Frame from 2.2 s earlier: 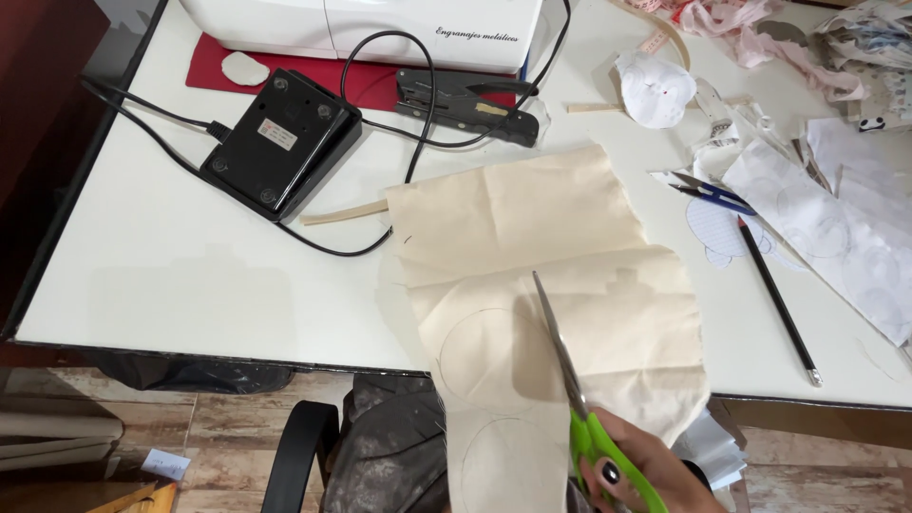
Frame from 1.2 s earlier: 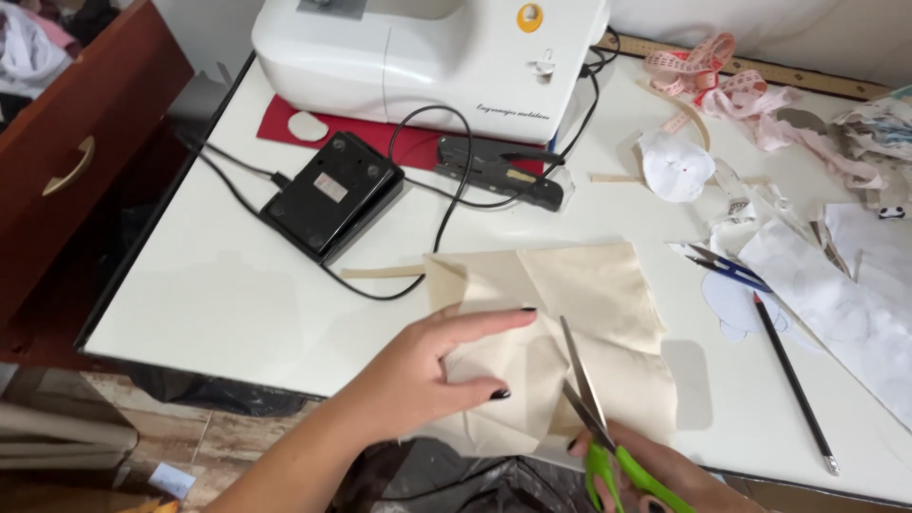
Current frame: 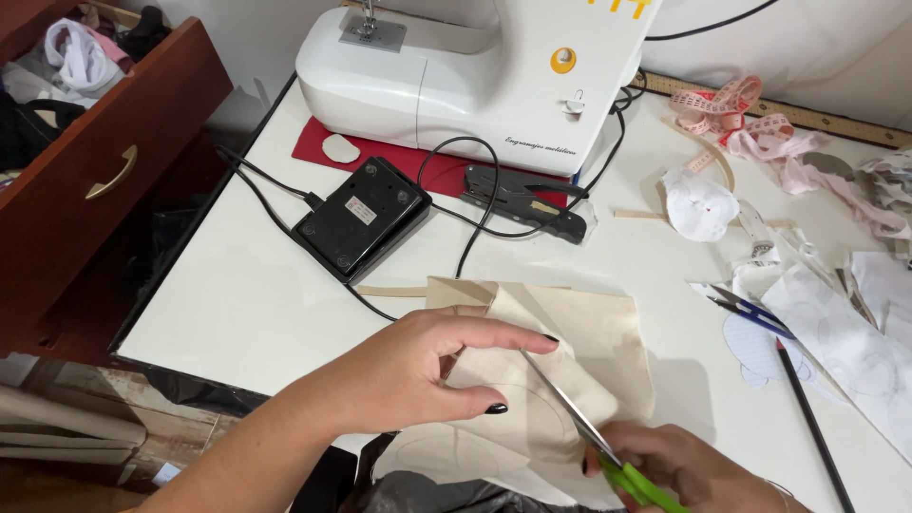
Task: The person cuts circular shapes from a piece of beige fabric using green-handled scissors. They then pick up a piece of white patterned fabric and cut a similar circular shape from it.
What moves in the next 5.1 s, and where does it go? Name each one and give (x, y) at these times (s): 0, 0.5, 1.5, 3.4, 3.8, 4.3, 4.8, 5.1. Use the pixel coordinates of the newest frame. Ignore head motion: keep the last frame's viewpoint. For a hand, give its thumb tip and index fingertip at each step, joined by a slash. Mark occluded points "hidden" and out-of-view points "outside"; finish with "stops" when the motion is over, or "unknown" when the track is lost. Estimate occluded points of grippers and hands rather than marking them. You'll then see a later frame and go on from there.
green-handled scissors: (604, 450) (626, 456) (624, 470) (705, 346) stops
beige fabric with traced circle: (516, 396) (531, 404) (582, 409) hidden (540, 350) stops
round white patterned cutout: (698, 204) (698, 204) (698, 204) (698, 204) (698, 204) (688, 198) (680, 185) (661, 177)
left hand: (491, 398)/(551, 349) (513, 433)/(579, 376) (544, 440)/(602, 369) unknown
right hand: outside/(587, 479) outside/(607, 482) (644, 505)/(612, 474) outside (876, 301)/(884, 280) (704, 225)/(701, 222) (850, 179)/(856, 172) (714, 186)/(700, 187)

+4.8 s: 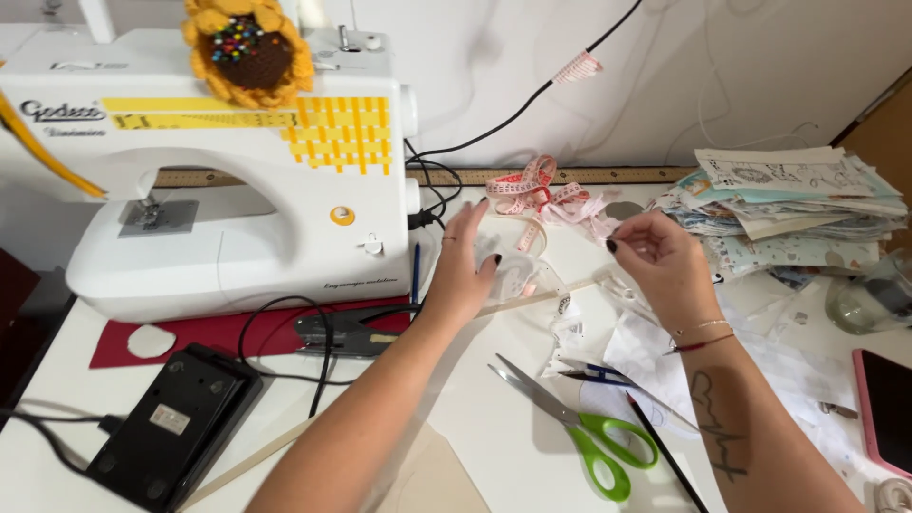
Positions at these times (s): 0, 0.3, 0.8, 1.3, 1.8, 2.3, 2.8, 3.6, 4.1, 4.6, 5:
green-handled scissors: (573, 419) (573, 419) (573, 419) (573, 419) (573, 419) (573, 419) (573, 419) (612, 450) (597, 473) outside outside
beige fabric with traced circle: (428, 477) (428, 477) (428, 477) (397, 435) (413, 479) (456, 497) (444, 509) outside (497, 504) outside outside
left hand: (495, 259)/(483, 199) (464, 319)/(466, 306) (312, 416)/(288, 340) (272, 425)/(273, 426) (279, 425)/(292, 420) outside/(405, 507) outside/(437, 474) outside outside outside outside
right hand: (612, 250)/(612, 245) (485, 315)/(472, 322) (297, 109)/(296, 109) (274, 47)/(249, 48) (487, 350)/(455, 318) outside (611, 447)/(596, 392) (600, 500)/(597, 427) outside/(557, 467) outside outside

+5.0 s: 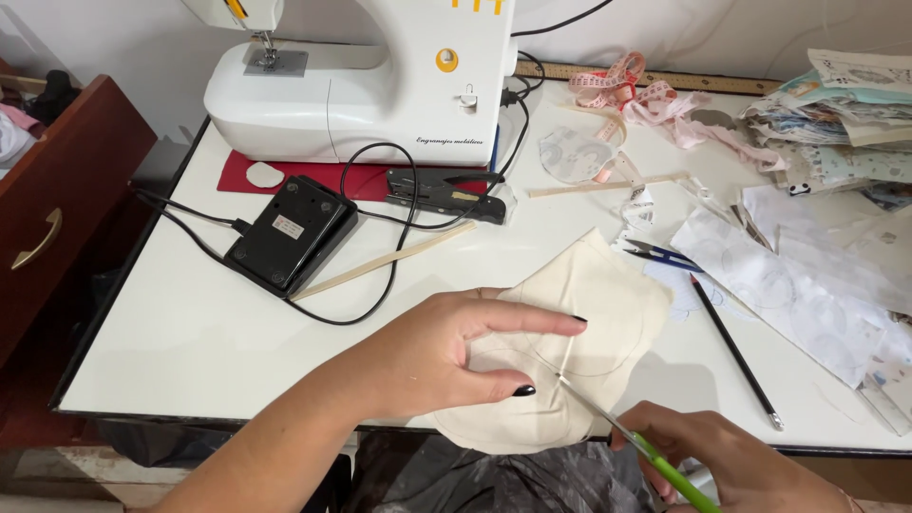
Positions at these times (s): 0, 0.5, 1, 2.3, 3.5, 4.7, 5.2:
green-handled scissors: (636, 440) (639, 447) (639, 451) (625, 453) (609, 430) (672, 320) (718, 302)
beige fabric with traced circle: (549, 359) (538, 355) (538, 367) (560, 360) (562, 407) (558, 370) (559, 351)
left hand: (517, 381)/(578, 331) (506, 375)/(574, 326) (510, 386)/(581, 343) (510, 382)/(582, 346) (574, 403)/(625, 364) (526, 339)/(535, 334) (540, 357)/(583, 330)
right hand: outside/(603, 460) (631, 494)/(626, 473) (632, 497)/(623, 472) (623, 502)/(619, 477) (615, 484)/(575, 410) (610, 350)/(623, 311) (650, 360)/(650, 288)

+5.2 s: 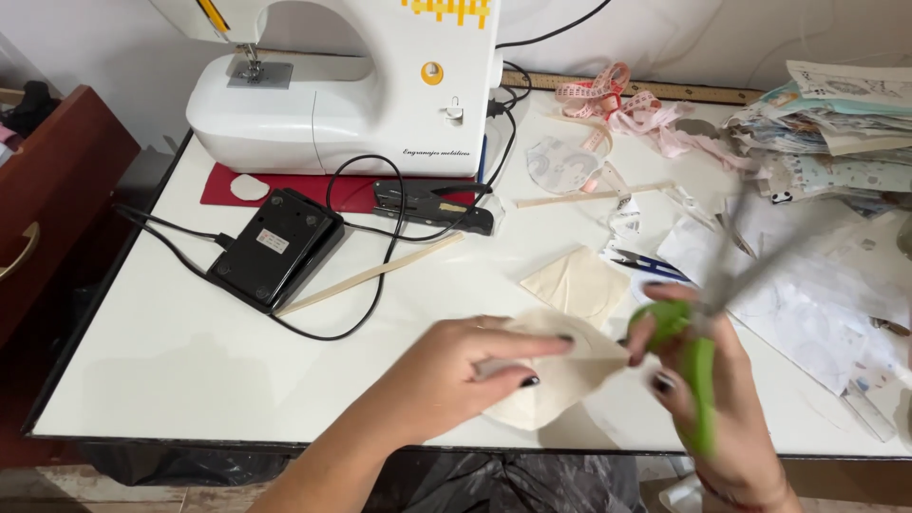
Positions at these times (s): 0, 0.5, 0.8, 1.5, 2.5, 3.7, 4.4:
green-handled scissors: (704, 316) (600, 421) (600, 417) (592, 425) (596, 420) (593, 426) (585, 428)
beige fabric with traced circle: (549, 368) (546, 344) (542, 346) (531, 336) (536, 351) (543, 351) (532, 350)
left hand: (530, 373)/(571, 346) (526, 361)/(537, 304) (525, 364)/(529, 314) (528, 343)/(526, 297) (538, 357)/(536, 306) (520, 361)/(548, 301) (507, 356)/(546, 298)
right hand: (638, 376)/(638, 303) (594, 485)/(556, 402) (582, 472)/(559, 428) (565, 464)/(562, 430) (566, 460)/(568, 452) (559, 462)/(560, 435) (554, 463)/(556, 444)

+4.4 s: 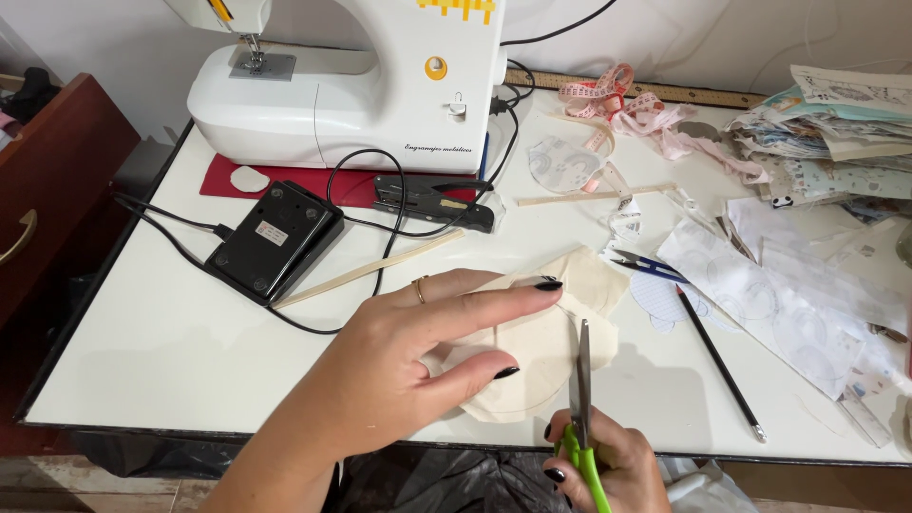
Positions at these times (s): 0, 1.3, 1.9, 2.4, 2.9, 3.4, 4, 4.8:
green-handled scissors: (581, 430) (589, 425) (585, 426) (581, 428) (592, 404) (584, 408) (609, 408) (606, 407)
beige fabric with traced circle: (530, 352) (537, 374) (521, 370) (512, 364) (531, 325) (528, 292) (557, 327) (557, 325)
left hand: (505, 357)/(546, 300) (519, 384)/(574, 302) (501, 381)/(567, 295) (490, 374)/(576, 296) (457, 353)/(476, 334) (530, 338)/(517, 277) (576, 372)/(553, 313) (571, 367)/(550, 317)
right hand: (550, 465)/(553, 446) (555, 471)/(555, 454) (550, 463)/(553, 439) (549, 464)/(550, 444) (558, 435)/(557, 414) (555, 442)/(549, 417) (582, 462)/(562, 415) (570, 445)/(565, 412)

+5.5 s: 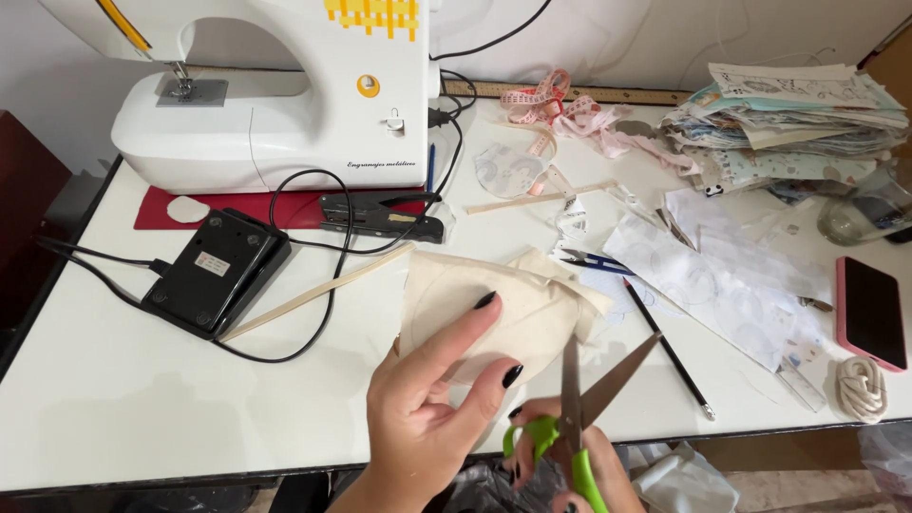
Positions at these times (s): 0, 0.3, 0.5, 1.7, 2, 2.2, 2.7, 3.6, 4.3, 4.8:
green-handled scissors: (573, 432) (573, 426) (568, 408) (505, 405) (495, 408) (489, 413) (485, 455) (643, 337) (529, 300) (507, 315)
beige fabric with traced circle: (492, 316) (505, 321) (505, 331) (406, 350) (388, 352) (371, 357) (343, 350) (363, 363) (435, 388) (428, 414)
left hand: (510, 366)/(495, 310) (520, 377)/(497, 307) (519, 386)/(496, 315) (427, 399)/(398, 332) (405, 407)/(382, 341) (392, 413)/(369, 343) (354, 410)/(329, 328) (356, 399)/(340, 329) (397, 415)/(408, 349) (405, 408)/(431, 374)
right hand: (556, 492)/(516, 416) (545, 488)/(513, 412) (542, 464)/(522, 441) (471, 456)/(467, 418) (461, 458)/(459, 423) (456, 460)/(457, 428) (460, 466)/(432, 464) (591, 364)/(591, 315) (473, 363)/(483, 317) (465, 377)/(464, 335)

